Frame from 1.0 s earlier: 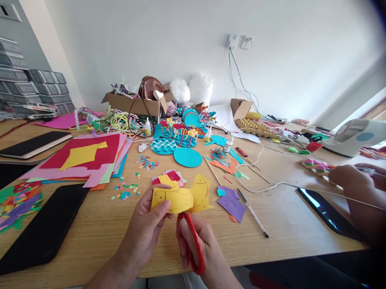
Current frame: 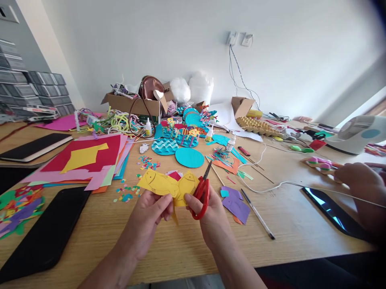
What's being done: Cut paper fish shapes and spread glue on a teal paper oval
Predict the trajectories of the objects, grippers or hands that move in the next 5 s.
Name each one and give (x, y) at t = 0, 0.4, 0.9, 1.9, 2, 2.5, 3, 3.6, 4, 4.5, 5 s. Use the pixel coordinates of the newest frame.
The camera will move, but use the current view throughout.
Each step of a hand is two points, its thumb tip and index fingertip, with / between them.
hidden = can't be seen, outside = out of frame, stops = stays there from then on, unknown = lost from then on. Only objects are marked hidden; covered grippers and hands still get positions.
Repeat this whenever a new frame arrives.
red-handled scissors: (203, 193) (207, 238) (184, 236) (191, 236) (192, 236) (192, 237) (194, 239) (195, 243) stops
yellow paper with fish drawings: (169, 187) (155, 188) (157, 187) (165, 190) (165, 190) (166, 192) (166, 193) stops
left hand: (173, 191)/(172, 194) (165, 190)/(164, 201) (168, 192)/(167, 203) (176, 194)/(176, 200) (176, 195)/(176, 201) (179, 196)/(177, 201) (178, 198)/(178, 207) (176, 203)/(177, 210) (178, 204)/(178, 212) (180, 204)/(179, 215) (179, 206)/(179, 216)
right hand: (184, 194)/(188, 187) (191, 216)/(193, 240) (171, 223)/(178, 248) (181, 218)/(177, 243) (181, 218)/(177, 243) (183, 220)/(180, 244) (183, 222)/(182, 247) (183, 225)/(183, 252) (185, 226)/(183, 252) stops

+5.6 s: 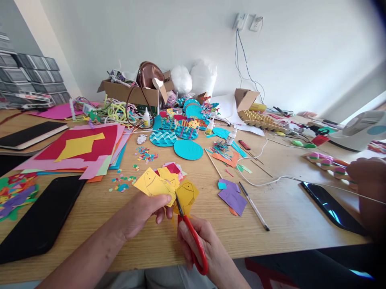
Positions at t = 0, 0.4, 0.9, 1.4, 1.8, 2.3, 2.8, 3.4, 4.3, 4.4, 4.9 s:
red-handled scissors: (191, 233) (190, 234) (191, 235) (193, 236) (199, 204) (201, 181) (190, 211) (191, 211) (227, 181) (226, 173) (212, 153)
yellow paper with fish drawings: (162, 186) (162, 187) (164, 189) (159, 184) (157, 176) (159, 159) (171, 168) (172, 171) stops
yellow paper piece with fish drawings: hidden hidden hidden hidden (184, 191) (175, 196) (175, 196) (175, 196) (183, 159) (184, 160) (177, 149)
left hand: (173, 197)/(174, 205) (173, 198)/(176, 204) (174, 201)/(177, 205) (171, 197)/(175, 197) (173, 188)/(177, 188) (170, 171)/(173, 175) (168, 175)/(171, 173) (158, 181)/(157, 182) (174, 160)/(175, 157) (171, 155)/(173, 152) (150, 141)/(162, 147)
right hand: (180, 217)/(182, 245) (179, 218)/(176, 240) (181, 219)/(177, 242) (183, 220)/(184, 246) (182, 205)/(189, 199) (188, 183)/(192, 183) (197, 219)/(189, 211) (197, 217)/(190, 210) (211, 178)/(212, 178) (210, 172)/(211, 166) (195, 151)/(200, 153)

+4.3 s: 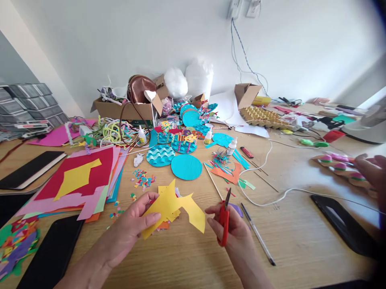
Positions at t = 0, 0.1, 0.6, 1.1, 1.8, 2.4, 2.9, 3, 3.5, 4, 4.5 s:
red-handled scissors: (224, 219) (223, 210) (205, 194) (203, 187) (197, 189) (171, 231) (173, 230) (173, 229) (172, 230) (173, 236) (178, 240)
yellow paper piece with fish drawings: (173, 208) (174, 209) (166, 193) (175, 195) (151, 189) (140, 181) (144, 184) (144, 184) (143, 188) (139, 199) (145, 203)
left hand: (162, 212)/(166, 198) (159, 207)/(165, 192) (138, 185)/(153, 188) (154, 188)/(165, 191) (158, 194)/(158, 197) (154, 186)/(154, 184) (158, 189)/(157, 185) (159, 190)/(158, 186) (159, 194)/(158, 191) (162, 202)/(163, 199) (164, 208)/(165, 209)
right hand: (207, 216)/(209, 213) (206, 210)/(207, 199) (187, 193)/(192, 192) (184, 189)/(187, 185) (183, 187)/(186, 188) (156, 220)/(169, 238) (155, 217)/(168, 238) (155, 217)/(168, 237) (156, 220)/(170, 240) (161, 222)/(168, 243) (168, 225)/(172, 248)

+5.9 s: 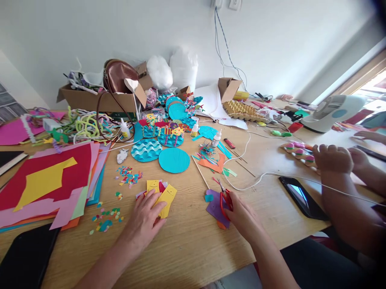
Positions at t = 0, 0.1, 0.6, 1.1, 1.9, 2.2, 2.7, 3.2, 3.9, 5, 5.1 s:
red-handled scissors: (225, 201) (225, 201) (240, 194) (208, 178) (176, 187) (171, 223) (165, 220) (165, 219) (166, 220) (169, 222) (169, 222)
yellow paper piece with fish drawings: (166, 199) (167, 198) (156, 200) stops
purple paper with fish drawing: (217, 210) (217, 210) (221, 205) (176, 188) (146, 184) (124, 172) (130, 173) (130, 174) (131, 175) (135, 178) (136, 178)
left hand: (159, 215)/(167, 205) (161, 211)/(169, 204) (163, 204)/(167, 203) (173, 201)/(177, 192) (153, 191)/(153, 194) (137, 179)/(137, 182) (142, 179)/(144, 181) (144, 180)/(145, 184) (145, 182)/(147, 186) (149, 183)/(151, 189) (149, 184)/(151, 189)
right hand: (226, 208)/(224, 199) (226, 208)/(224, 202) (231, 201)/(235, 198) (191, 187)/(197, 181) (160, 192)/(167, 188) (158, 214)/(170, 224) (150, 214)/(166, 226) (150, 215)/(165, 226) (150, 213)/(167, 227) (152, 216)/(170, 228) (153, 216)/(171, 227)

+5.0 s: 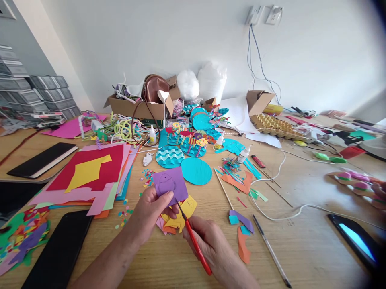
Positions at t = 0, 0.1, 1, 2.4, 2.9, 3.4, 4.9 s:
purple paper with fish drawing: (171, 185) (171, 186) (173, 187) (177, 192) stops
left hand: (177, 192)/(178, 198) (177, 192)/(178, 198) (174, 195)/(175, 199) (176, 200)/(175, 208) (178, 201)/(177, 209) (180, 201)/(177, 210) (186, 198)/(183, 199)
right hand: (178, 227)/(193, 244) (179, 227)/(194, 244) (182, 227)/(195, 245) (183, 232)/(198, 249) (183, 232)/(197, 251) (184, 233)/(200, 248) (192, 224)/(179, 242)

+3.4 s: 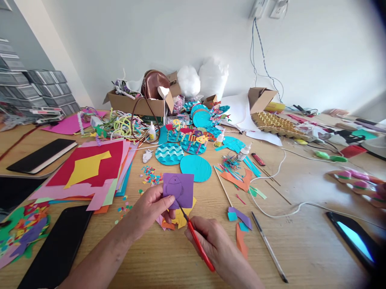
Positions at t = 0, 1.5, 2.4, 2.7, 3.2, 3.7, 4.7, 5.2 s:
left hand: (179, 197)/(176, 206) (185, 194)/(182, 195) (184, 198)/(182, 198) (183, 199)/(181, 200) (182, 199)/(182, 201) unknown
right hand: (182, 228)/(198, 243) (190, 220)/(177, 238) (191, 219)/(180, 235) (191, 219)/(179, 238) (190, 221)/(180, 241) (190, 219)/(183, 241) (187, 223)/(187, 244) (188, 225)/(187, 248)

